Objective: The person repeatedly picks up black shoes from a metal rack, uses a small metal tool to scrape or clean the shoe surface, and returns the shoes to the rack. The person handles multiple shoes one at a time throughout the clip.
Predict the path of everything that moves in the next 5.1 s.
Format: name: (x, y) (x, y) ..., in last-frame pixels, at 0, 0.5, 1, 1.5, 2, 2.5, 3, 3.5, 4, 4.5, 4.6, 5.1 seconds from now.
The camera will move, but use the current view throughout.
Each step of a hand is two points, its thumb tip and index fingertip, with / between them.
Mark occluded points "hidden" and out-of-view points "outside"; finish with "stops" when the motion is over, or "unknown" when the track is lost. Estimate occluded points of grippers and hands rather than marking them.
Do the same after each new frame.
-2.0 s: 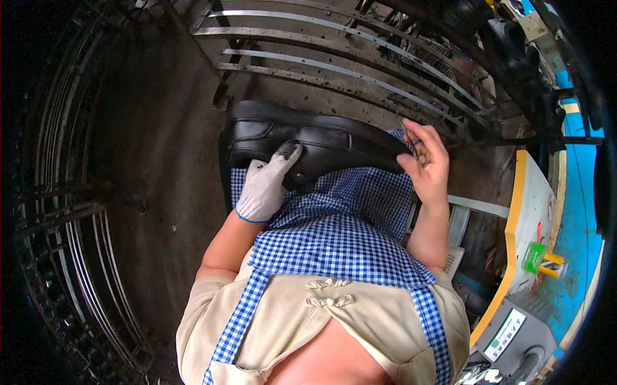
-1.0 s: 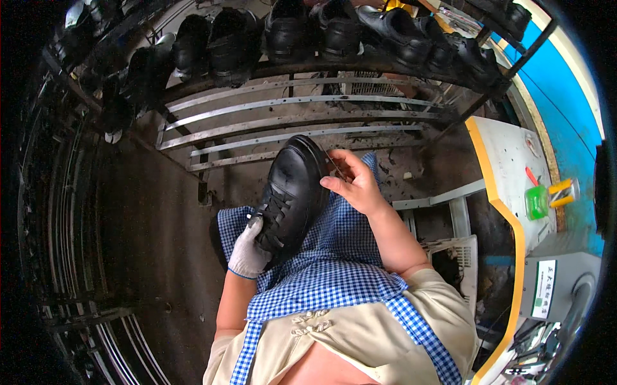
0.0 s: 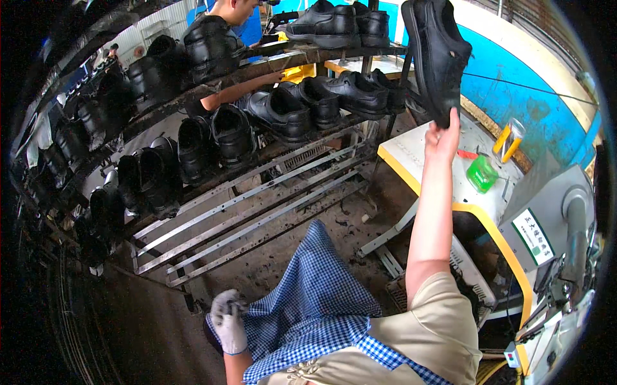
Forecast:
black leather shoe: (437, 56) (408, 36) (400, 36) stops
black leather shoe: (372, 25) (372, 25) (374, 23) (411, 113) (227, 306) (216, 304) (220, 302) (222, 288) (230, 308) (228, 331) (231, 332) (244, 332)
small metal scraping knife: hidden hidden hidden (495, 154) (248, 275) (236, 291) (257, 262) (257, 276) (257, 292) (258, 308) (258, 314) (271, 318)
left hand: (234, 302)/(232, 294) (268, 310)/(271, 303) (268, 308)/(270, 301) (267, 308)/(271, 298) (231, 304)/(226, 291) (246, 301)/(238, 292) (244, 305)/(236, 293) (279, 323)/(271, 310) (198, 311)/(183, 297) (239, 318)/(223, 286) (243, 319)/(228, 287) (268, 316)/(253, 284)
right hand: (452, 109)/(447, 111) (417, 43)/(419, 51) (359, 42)/(388, 36) (441, 141)/(483, 113) (254, 308)/(230, 271) (242, 288)/(240, 282) (250, 275)/(245, 269) (267, 280)/(259, 278) (293, 286)/(286, 288) (255, 297)/(238, 296) (260, 295)/(240, 297) (276, 297)/(271, 293)

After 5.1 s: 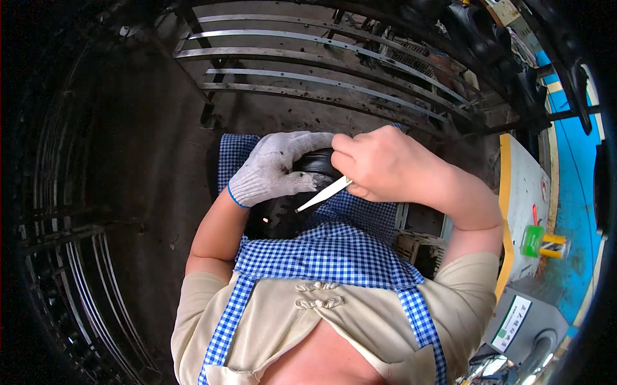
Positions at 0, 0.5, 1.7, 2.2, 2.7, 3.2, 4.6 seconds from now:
black leather shoe: (294, 193) (298, 189) (297, 124) (527, 94) hidden hidden hidden
small metal scraping knife: (328, 193) (347, 160) (384, 129) (521, 112) (585, 114) hidden (340, 142)
left hand: (327, 188)/(333, 138) (317, 185)/(318, 133) (213, 113)/(214, 101) (237, 118)/(243, 104) (262, 150)/(267, 139) (264, 153)/(269, 141) (317, 158)/(318, 133)
right hand: (354, 173)/(354, 164) (347, 163)/(353, 153) (368, 157)/(356, 137) (512, 189)/(518, 169) (578, 90)/(579, 100) unknown

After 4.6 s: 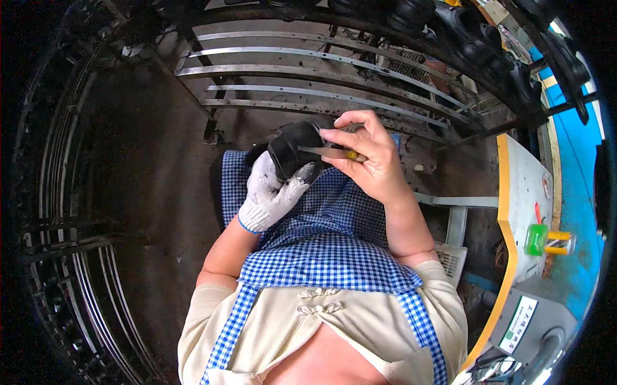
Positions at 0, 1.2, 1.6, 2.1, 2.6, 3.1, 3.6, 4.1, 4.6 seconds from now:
black leather shoe: (294, 149) (278, 137) (281, 146) (253, 186) (267, 195) (268, 192) (234, 153) (268, 146) (322, 119)
small metal scraping knife: (333, 153) hidden hidden (334, 132) (308, 155) (327, 141) (337, 195) (362, 180) (421, 136)
left hand: (312, 169)/(312, 146) (309, 190)/(317, 175) (246, 133)/(214, 101) (280, 167)/(266, 116) (290, 176)/(278, 128) (290, 174)/(276, 126) (172, 125)/(199, 108) (192, 132)/(204, 116) (207, 130)/(224, 113)
right hand: (329, 160)/(327, 132) (340, 147)/(319, 148) (362, 152)/(329, 152) (341, 151)/(334, 134) (335, 167)/(317, 152) (347, 155)/(334, 139) (328, 201)/(336, 154) (334, 195)/(345, 139) (390, 165)/(391, 135)

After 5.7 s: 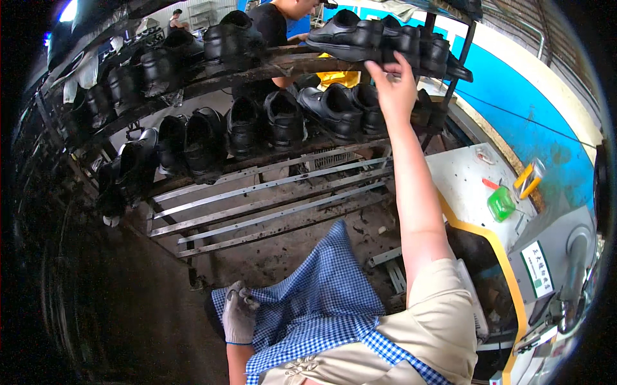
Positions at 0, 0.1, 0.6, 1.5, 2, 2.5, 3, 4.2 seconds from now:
black leather shoe: (347, 37) (344, 39) (386, 68) (246, 277) (249, 277) (246, 273) (278, 286) (229, 271)
small metal scraping knife: hidden hidden hidden (269, 278) (279, 262) (276, 273) (275, 257) (247, 263)
left hand: (230, 293)/(237, 285) (232, 294)/(239, 286) (239, 294)/(241, 285) (266, 289)/(262, 278) (266, 287)/(262, 277) (259, 286)/(249, 275) (259, 276)/(264, 267) (253, 276)/(249, 271)
right hand: (369, 65)/(403, 54) (340, 62)/(393, 38) (409, 100)/(454, 85) (275, 277)/(264, 266) (268, 266)/(268, 262) (267, 277)/(270, 273) (262, 260)/(264, 255) (272, 283)/(255, 268)

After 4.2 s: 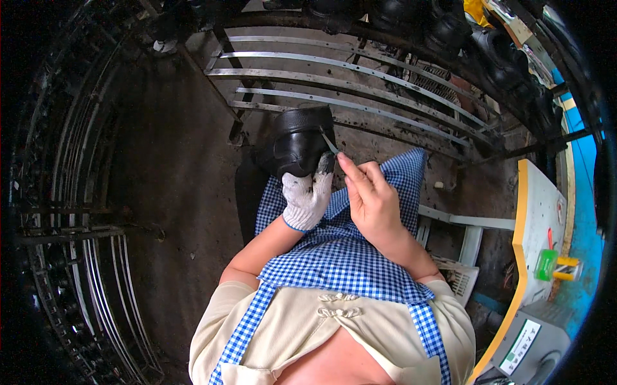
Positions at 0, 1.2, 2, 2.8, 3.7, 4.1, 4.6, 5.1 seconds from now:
black leather shoe: (299, 142) (297, 139) (296, 140) (299, 140) (323, 160) (330, 151) (318, 126) (307, 152)
small metal scraping knife: (332, 144) (328, 139) (329, 140) (330, 138) (370, 156) (395, 144) hidden hidden
left hand: (325, 163)/(325, 154) (323, 162)/(324, 149) (321, 161)/(323, 150) (324, 162)/(325, 149) (345, 185)/(345, 176) (334, 175)/(334, 152) (341, 214)/(338, 199) (246, 123)/(249, 101)
right hand: (346, 182)/(341, 156) (343, 175)/(337, 147) (346, 177)/(338, 151) (346, 177)/(340, 149) (358, 156)/(362, 149) (381, 158)/(381, 152) (365, 168)/(353, 162) (369, 183)/(348, 175)

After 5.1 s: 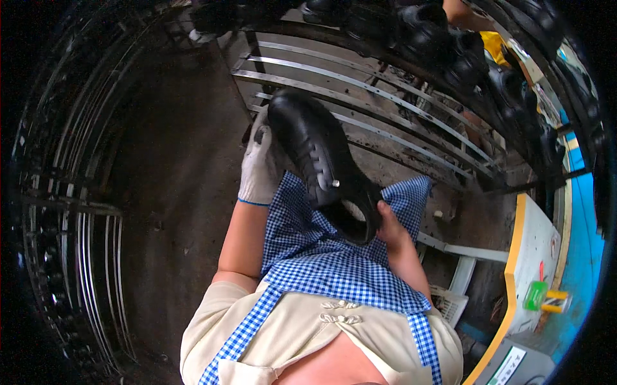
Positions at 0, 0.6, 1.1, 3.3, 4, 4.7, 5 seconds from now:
black leather shoe: (323, 164) (325, 204) (331, 209) (388, 157) hidden hidden hidden
small metal scraping knife: hidden (358, 175) (375, 162) (471, 190) (577, 240) (566, 100) (544, 51)
left hand: (273, 127)/(276, 107) (333, 191)/(330, 148) (341, 197)/(340, 153) (280, 139)/(296, 131) (304, 170)/(309, 160) (312, 177)/(317, 168) (323, 183)/(329, 173)
right hand: (377, 201)/(356, 192) (377, 195)/(369, 177) (391, 182)/(379, 165) (444, 203)/(444, 183) (588, 196)/(592, 203) (563, 95)/(572, 97) (534, 46)/(572, 74)

